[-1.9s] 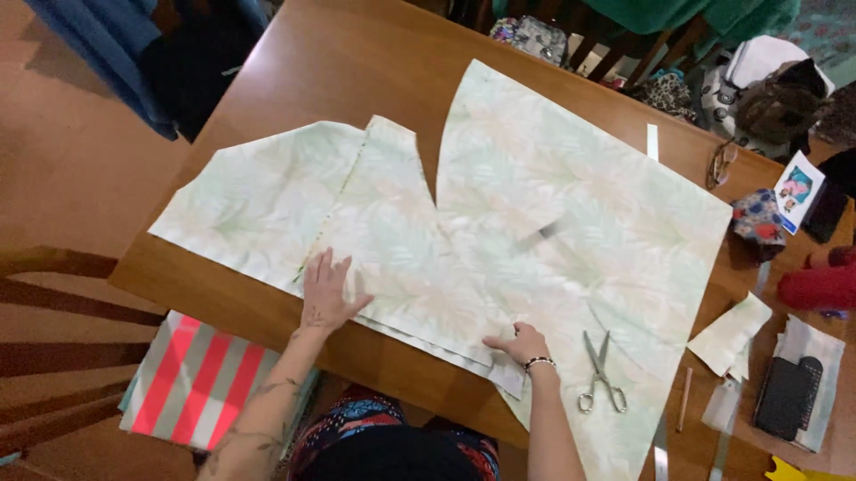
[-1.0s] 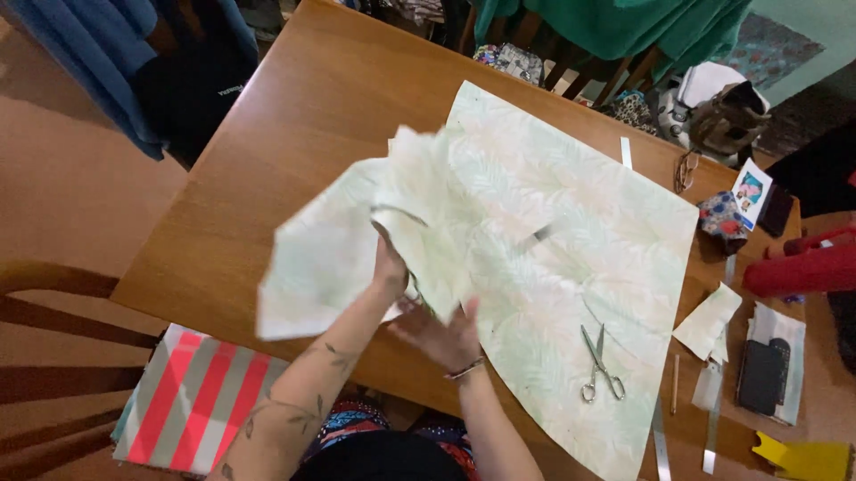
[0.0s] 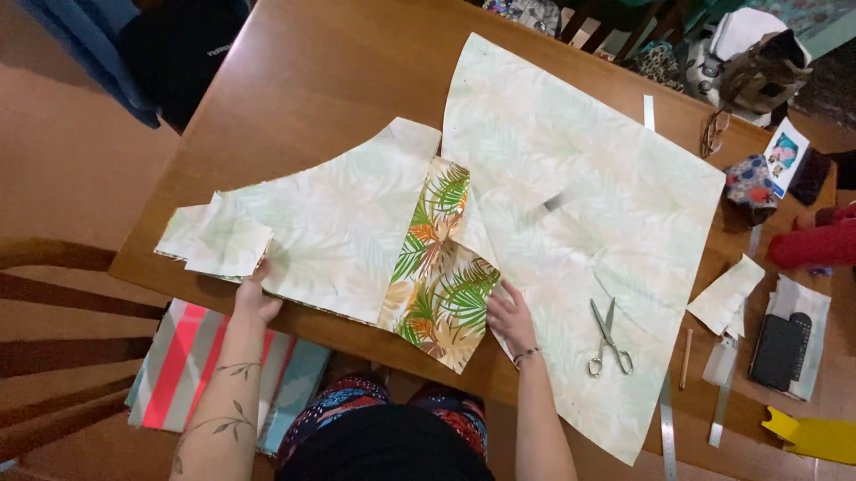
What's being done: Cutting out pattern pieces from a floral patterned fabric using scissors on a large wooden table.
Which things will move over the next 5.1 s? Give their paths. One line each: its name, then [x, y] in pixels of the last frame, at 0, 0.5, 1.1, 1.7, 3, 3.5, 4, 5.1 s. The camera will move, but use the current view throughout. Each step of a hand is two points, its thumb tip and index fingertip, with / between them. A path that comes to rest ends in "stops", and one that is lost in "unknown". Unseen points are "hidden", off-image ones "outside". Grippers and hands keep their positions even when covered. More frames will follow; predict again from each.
large palm-print bodice fabric piece: [435, 267] [448, 281] [459, 283] [452, 274] [460, 259] [461, 261] [468, 270] [474, 265]
tapered curved palm-print fabric piece: [334, 234] [341, 241] [338, 248] [338, 243] [322, 237] [350, 227] [361, 233] [376, 238]
left hand: [267, 252]/[273, 249] [257, 254]/[261, 255] [175, 250]/[200, 260] [263, 237]/[221, 219] [218, 251]/[219, 270] [286, 262]/[282, 253] [312, 302]/[325, 285] [331, 269]/[320, 254]
right hand: [491, 305]/[505, 281] [518, 294]/[521, 298] [532, 254]/[541, 251] [463, 210]/[468, 198] [385, 264]/[400, 257] [397, 273]/[405, 261] [388, 294]/[395, 274] [503, 306]/[508, 312]

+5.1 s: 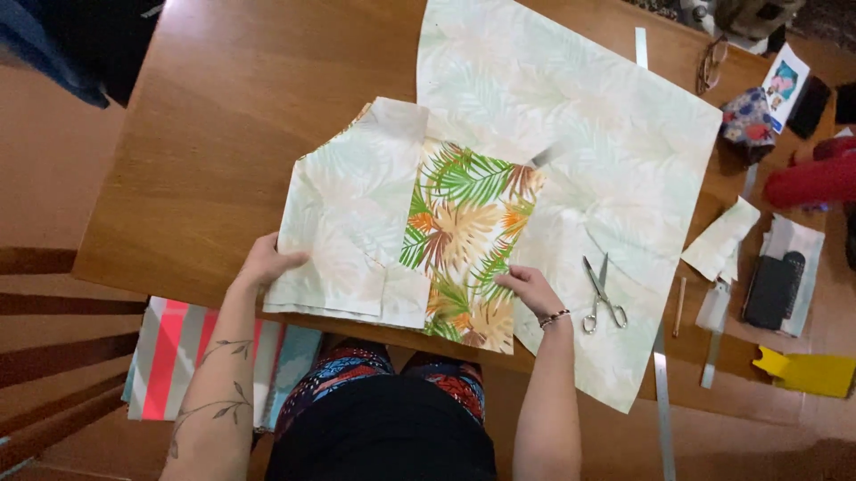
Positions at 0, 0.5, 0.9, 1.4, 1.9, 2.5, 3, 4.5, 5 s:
pale curved fabric piece with frayed edge: hidden [375, 231] [381, 235] [378, 242] [375, 246] [375, 207] [357, 206] [338, 255] [344, 205]
large palm-print bodice fabric piece: [461, 240] [387, 133] [386, 129] [389, 134] [383, 137] [385, 149] [421, 192] [402, 249] [420, 213]
tapered curved palm-print fabric piece: [354, 220] [317, 217] [317, 217] hidden hidden hidden hidden hidden hidden
left hand: [310, 259]/[297, 243] [317, 235]/[322, 248] [340, 236]/[324, 238] [336, 245]/[324, 243] [294, 261]/[322, 235] [317, 239]/[323, 236] [302, 225]/[307, 226] [274, 249]/[280, 248] [298, 196]/[258, 175]
right hand: [495, 280]/[501, 286] [324, 276]/[340, 270] [429, 243]/[446, 237] [424, 248]/[431, 242] [425, 264]/[408, 257] [434, 242]/[434, 236] [424, 225]/[437, 229] [403, 275]/[407, 266] [448, 227]/[463, 206]

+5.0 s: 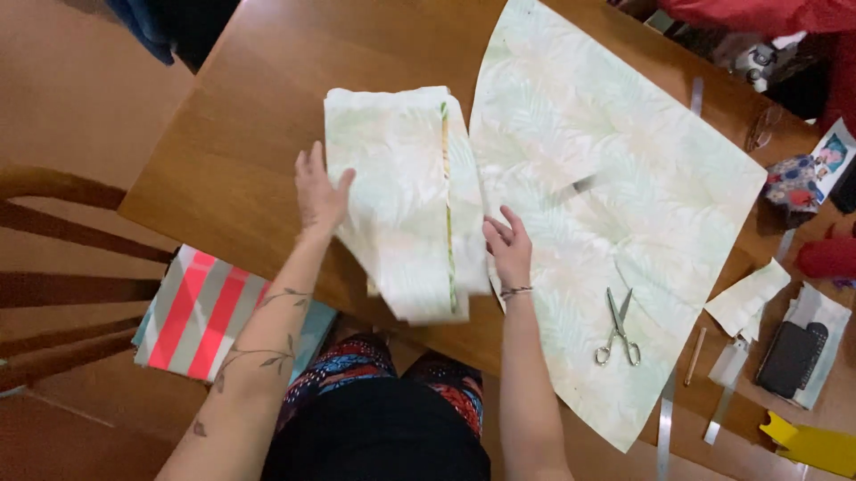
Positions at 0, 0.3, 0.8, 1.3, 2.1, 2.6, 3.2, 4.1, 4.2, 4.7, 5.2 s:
pale curved fabric piece with frayed edge: [391, 187] [385, 179] [313, 168] [243, 150] [254, 125] [377, 24] [405, 59] [370, 39] stops
large palm-print bodice fabric piece: [461, 207] [451, 192] [417, 190] [411, 180] [464, 243] [457, 243] [453, 231] [444, 224] [442, 227] [426, 229] [391, 241]
left hand: [350, 170]/[316, 144] [415, 250]/[393, 217] [302, 179]/[290, 170] [180, 166]/[175, 154] [255, 151]/[244, 145] outside [399, 123]/[393, 97] [436, 229]/[422, 202] [439, 238]/[420, 210] [395, 239]/[384, 217] [343, 229]/[310, 197]
right hand: [486, 225]/[503, 208] [431, 249]/[450, 234] [362, 258]/[378, 228] [441, 243]/[439, 252] [526, 290]/[520, 283] [511, 296]/[507, 292] [509, 283]/[506, 281] [469, 277]/[469, 263] [457, 261]/[476, 251] [445, 259]/[447, 255] [486, 285]/[500, 286]

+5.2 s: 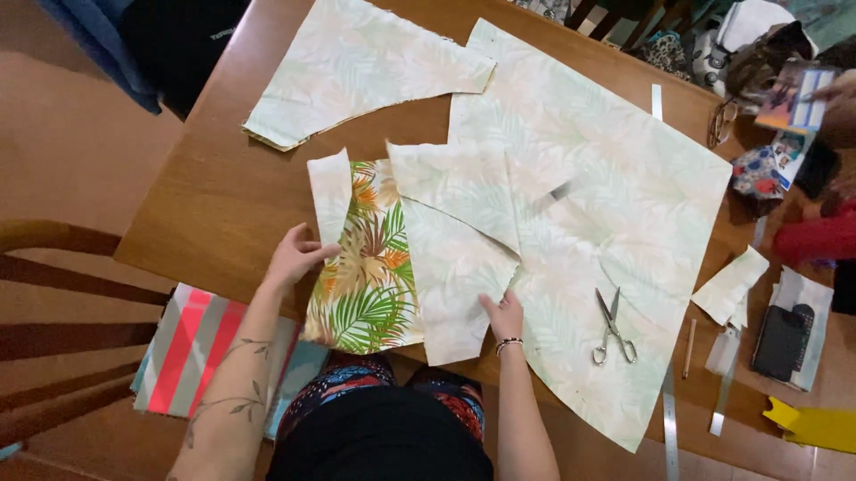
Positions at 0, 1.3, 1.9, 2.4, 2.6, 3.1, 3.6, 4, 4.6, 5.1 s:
large palm-print bodice fabric piece: [381, 261] [352, 239] [356, 240] [410, 239] [407, 239] [407, 238] [404, 237] [397, 245] [385, 226] [323, 217]
tapered curved palm-print fabric piece: [455, 234] [540, 264] [574, 274] [573, 289] [573, 289] [573, 289] [573, 289] [573, 289] [570, 272] [441, 279]
left hand: [335, 252]/[301, 225] [228, 250]/[216, 238] [252, 239]/[238, 211] [403, 277]/[393, 246] [370, 291]/[360, 255] [372, 285]/[357, 251] [351, 259]/[350, 250] [348, 252]/[355, 238] [412, 332]/[416, 282] [204, 244]/[199, 239]
right hand: [476, 295]/[490, 295] [587, 303]/[588, 294] [575, 287]/[586, 277] [430, 255]/[438, 248] [431, 253]/[442, 248] [429, 247]/[444, 249] [437, 274]/[449, 267] [442, 275]/[451, 269] [572, 299]/[571, 298] [509, 247]/[505, 249]

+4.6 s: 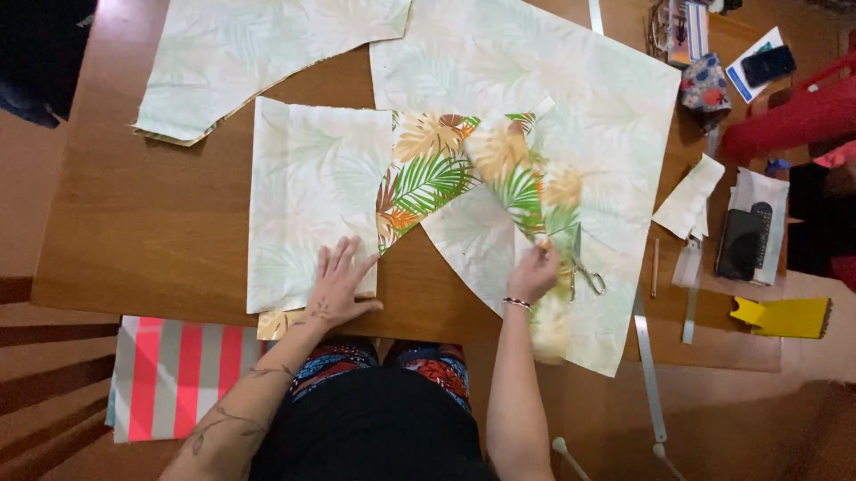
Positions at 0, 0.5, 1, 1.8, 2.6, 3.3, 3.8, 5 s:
large palm-print bodice fabric piece: [334, 200] [263, 204] [218, 204] [218, 204] [218, 204] [262, 205] stops
tapered curved palm-print fabric piece: [535, 214] [404, 247] [349, 240] [384, 201] [378, 217] [543, 203] [570, 232] [570, 232]
left hand: [386, 306]/[379, 254] [127, 263]/[122, 258] [260, 260]/[249, 241] [331, 250]/[303, 221] [304, 251]/[309, 243] [265, 280]/[262, 273] [265, 305]/[254, 285] [294, 328]/[310, 304]
right hand: [541, 240]/[540, 240] [469, 199]/[467, 201] [421, 224]/[450, 199] [461, 208]/[480, 198] [464, 219]/[473, 207] [637, 227]/[631, 239] [458, 228]/[476, 211] [456, 197]/[493, 189]

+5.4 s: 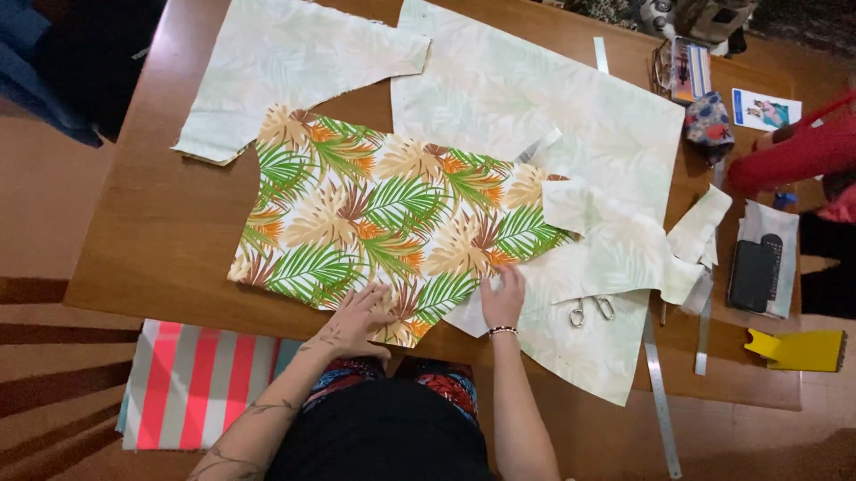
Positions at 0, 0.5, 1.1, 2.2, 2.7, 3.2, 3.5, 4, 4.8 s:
large palm-print bodice fabric piece: [388, 220] [426, 231] stops
left hand: [392, 359]/[397, 323] [386, 302]/[361, 252] [381, 322]/[369, 269] [382, 307]/[374, 272] stops
right hand: [481, 280]/[492, 267] [487, 295]/[509, 275] [516, 324]/[539, 306] [492, 338]/[513, 312] stops

